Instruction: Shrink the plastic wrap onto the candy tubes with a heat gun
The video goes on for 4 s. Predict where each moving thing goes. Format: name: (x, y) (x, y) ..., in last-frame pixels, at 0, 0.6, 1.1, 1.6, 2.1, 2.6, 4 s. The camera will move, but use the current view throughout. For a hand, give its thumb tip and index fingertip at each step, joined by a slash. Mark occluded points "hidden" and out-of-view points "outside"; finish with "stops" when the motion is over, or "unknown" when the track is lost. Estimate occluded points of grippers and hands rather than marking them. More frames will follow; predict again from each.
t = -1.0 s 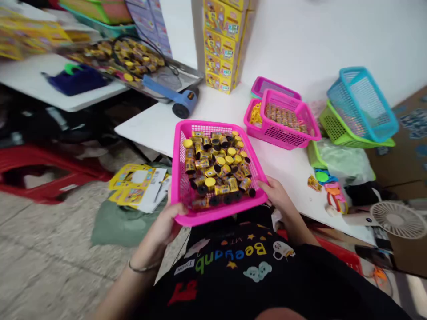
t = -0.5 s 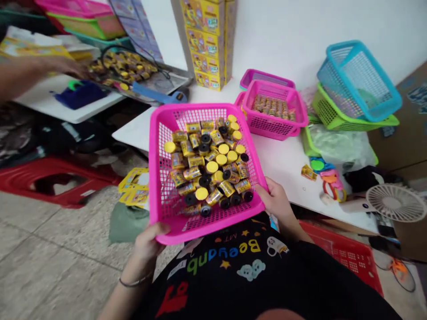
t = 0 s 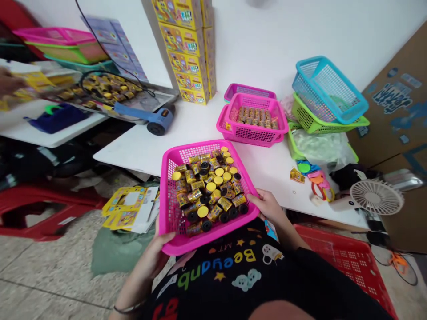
pink basket of loose yellow-capped candy tubes: (207, 191) (205, 183) (213, 187) (231, 189) (228, 193) (234, 186) (256, 112)
pink basket of candy tubes in neat rows: (255, 120) (255, 118) (250, 119) (175, 102) (187, 119) stops
left hand: (178, 234)/(179, 227) (174, 220)/(171, 204) (175, 227)/(183, 196) (196, 224)/(202, 195) (196, 225)/(205, 195) (197, 220)/(201, 196) (221, 117)/(212, 107)
right hand: (244, 194)/(247, 201) (263, 139)/(264, 126) (264, 125)/(260, 123) (192, 106)/(186, 100) (188, 136)/(188, 130) (264, 181)/(267, 173) (282, 119)/(287, 110)

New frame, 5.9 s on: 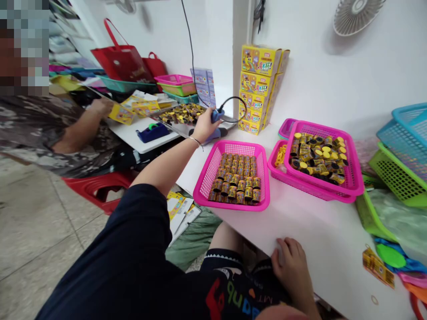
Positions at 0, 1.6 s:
blue and black heat gun: (213, 132) (261, 117)
left hand: (219, 122)/(216, 111) (207, 195)/(202, 186)
right hand: (276, 252)/(270, 236) (264, 130)/(291, 129)

